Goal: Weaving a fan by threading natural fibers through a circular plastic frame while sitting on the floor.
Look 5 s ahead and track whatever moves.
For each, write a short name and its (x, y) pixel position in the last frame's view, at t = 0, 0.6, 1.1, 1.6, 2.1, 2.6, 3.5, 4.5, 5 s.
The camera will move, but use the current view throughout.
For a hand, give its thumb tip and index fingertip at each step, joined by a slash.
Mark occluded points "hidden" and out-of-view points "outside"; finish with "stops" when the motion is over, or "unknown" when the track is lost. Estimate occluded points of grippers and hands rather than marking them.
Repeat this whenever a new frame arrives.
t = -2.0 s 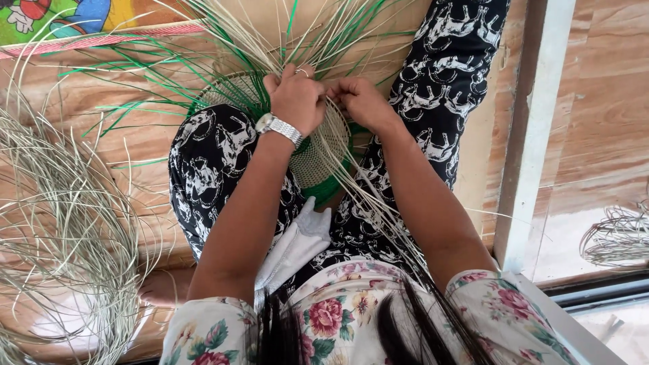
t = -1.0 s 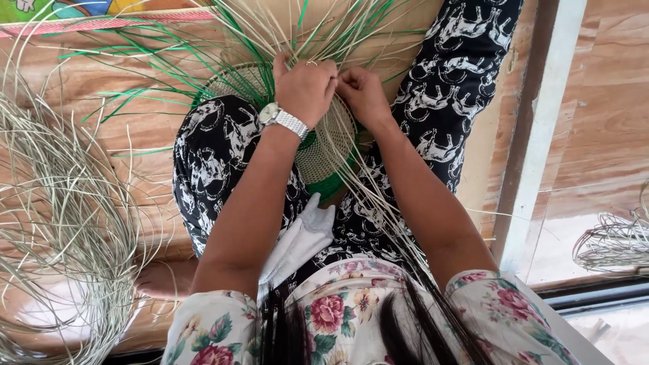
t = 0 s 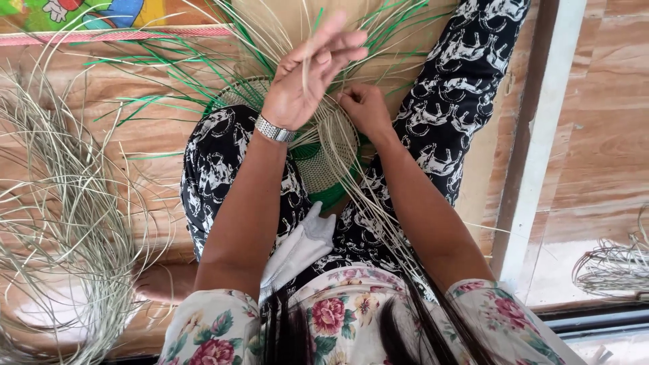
round green and beige woven fan: (309, 140) (318, 141) (311, 155) (316, 159) (318, 148) (317, 140) (317, 154) (306, 143) (304, 139)
left hand: (327, 57)/(338, 21) (332, 91)/(332, 97) (332, 109)/(333, 109) (324, 104)/(327, 104) (402, 57)/(428, 20) (331, 97)/(330, 100) (344, 108)/(343, 115) (172, 160)/(179, 168) (200, 192)/(201, 180)
right hand: (338, 96)/(344, 106) (337, 98)/(328, 98) (340, 101)/(331, 95) (331, 108)/(341, 105) (340, 102)/(352, 115) (342, 96)/(336, 96) (339, 112)/(337, 109) (342, 106)/(343, 109) (346, 105)/(345, 105)

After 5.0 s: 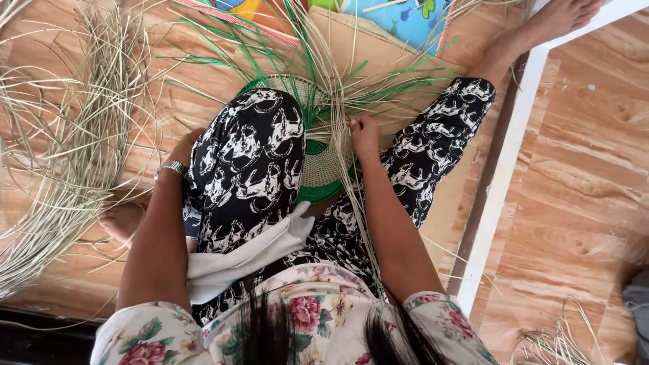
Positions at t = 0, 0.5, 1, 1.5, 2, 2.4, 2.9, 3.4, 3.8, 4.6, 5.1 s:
round green and beige woven fan: (312, 137) (312, 138) (313, 136) (312, 135) (314, 134) (313, 133) (310, 126) (306, 121) (305, 125) stops
left hand: (211, 141)/(215, 134) (214, 145)/(217, 136) (215, 145)/(216, 142) (218, 149)/(214, 151) (220, 158)/(222, 158) (217, 154)/(221, 151) (203, 123)/(218, 111) (314, 84)/(318, 87) (326, 100)/(326, 88) (321, 101)/(321, 86) (326, 115)/(329, 113)
right hand: (355, 120)/(354, 122) (350, 127)/(352, 127) (352, 119)/(354, 117) (353, 119)/(353, 121) (353, 118)/(352, 121) (353, 118)/(352, 121) (351, 115)/(351, 117) (354, 106)/(354, 107) (349, 113)/(348, 112) (331, 112)/(332, 113) (334, 126)/(332, 120)

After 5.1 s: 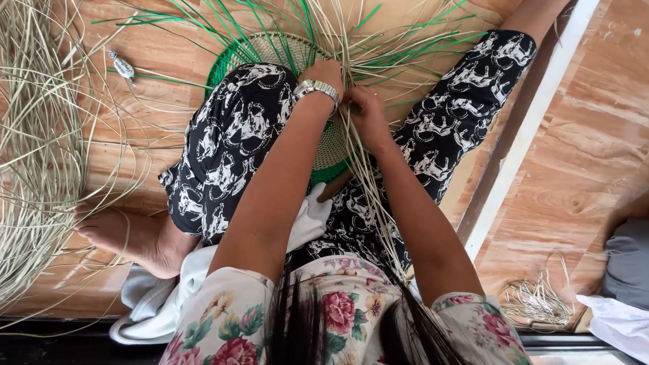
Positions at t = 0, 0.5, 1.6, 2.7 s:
right hand: (344, 111)/(342, 105) (340, 114)/(337, 110) (340, 87)/(342, 90) (346, 91)/(342, 90)

